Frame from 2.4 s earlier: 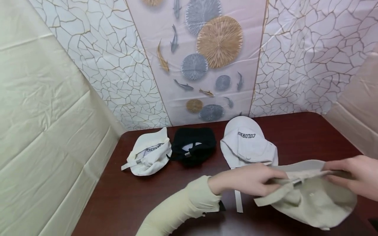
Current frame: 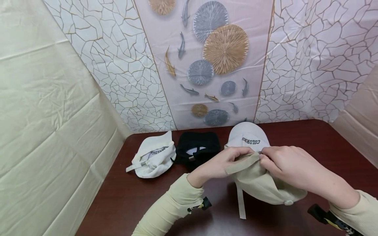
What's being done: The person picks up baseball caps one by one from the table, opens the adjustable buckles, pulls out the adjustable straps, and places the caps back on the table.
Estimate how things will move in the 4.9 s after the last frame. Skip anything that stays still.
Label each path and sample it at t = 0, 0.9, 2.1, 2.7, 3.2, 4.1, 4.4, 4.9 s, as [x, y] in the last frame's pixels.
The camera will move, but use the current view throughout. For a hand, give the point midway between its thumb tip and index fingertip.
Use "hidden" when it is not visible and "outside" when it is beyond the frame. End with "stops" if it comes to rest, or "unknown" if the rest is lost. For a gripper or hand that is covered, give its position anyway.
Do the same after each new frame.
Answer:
beige baseball cap: [266, 180] [259, 161] [256, 165] [257, 170] [261, 174] [264, 177] [264, 180] [265, 186]
left hand: [259, 160] [250, 140] [248, 146] [248, 150] [250, 151] [251, 153] stops
right hand: [269, 160] [258, 137] [253, 147] [256, 151] [260, 153] [262, 153] [260, 155] [257, 157]

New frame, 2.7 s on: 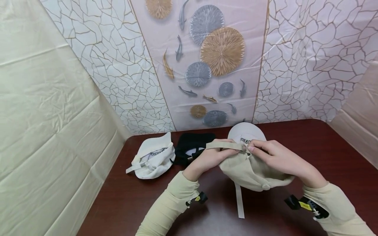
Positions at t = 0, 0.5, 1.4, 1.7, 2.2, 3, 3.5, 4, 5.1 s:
beige baseball cap: [254, 169] [258, 173] [261, 176] [261, 179] [262, 185] [264, 187] [262, 192] [261, 193] [260, 195]
left hand: [245, 150] [247, 151] [248, 152] [248, 152] [249, 154] [248, 155] [248, 155] [250, 157] [246, 158]
right hand: [252, 151] [256, 152] [258, 152] [257, 155] [254, 157] [261, 157] [256, 159] [257, 160] [256, 162]

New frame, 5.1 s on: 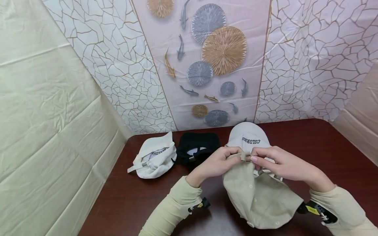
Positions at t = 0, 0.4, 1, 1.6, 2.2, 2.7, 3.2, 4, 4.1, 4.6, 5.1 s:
beige baseball cap: [262, 195] [260, 194] [261, 193] [260, 194] [277, 170] [291, 185] [268, 201] [248, 209] [248, 209] [248, 211] [246, 212]
left hand: [248, 158] [243, 155] [244, 154] [244, 155] [240, 150] [240, 180] [224, 219] [205, 223] [203, 224] [204, 222] [221, 193]
right hand: [258, 162] [271, 159] [272, 154] [287, 190] [306, 141] [296, 145] [247, 162] [229, 177] [229, 178] [232, 174] [245, 186]

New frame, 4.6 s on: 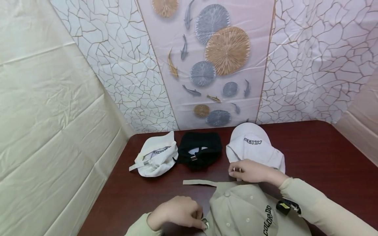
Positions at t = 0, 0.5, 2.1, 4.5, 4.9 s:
beige baseball cap: [249, 211] [247, 212] [304, 209] hidden [307, 149]
left hand: [205, 221] [223, 192] [278, 215] [252, 178] [252, 178]
right hand: [234, 174] [247, 186] unknown

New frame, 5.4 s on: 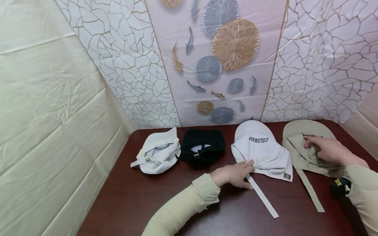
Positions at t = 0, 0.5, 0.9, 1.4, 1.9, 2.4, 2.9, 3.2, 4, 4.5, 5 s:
beige baseball cap: [311, 147] [310, 147] [321, 150] stops
black baseball cap: [203, 147] [203, 147] [203, 147] [203, 147] [204, 147] [209, 159] [214, 172] [214, 172] [211, 175] [209, 178] [209, 180]
left hand: [257, 178] [255, 169] [231, 144] [202, 148] [200, 164] [207, 178] [212, 195] [212, 194] [221, 194] [222, 197] [222, 197]
right hand: [315, 149] [310, 143] [279, 128] [238, 136] [213, 154] [220, 168] [228, 184] [231, 182] [224, 191] [225, 194] [225, 195]

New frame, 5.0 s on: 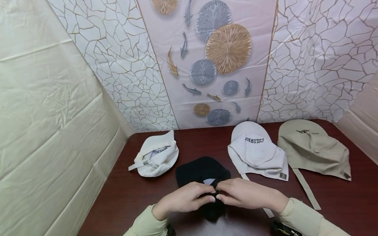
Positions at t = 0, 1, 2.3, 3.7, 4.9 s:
right hand: [221, 196] [221, 196] [219, 199] [218, 201] [219, 205]

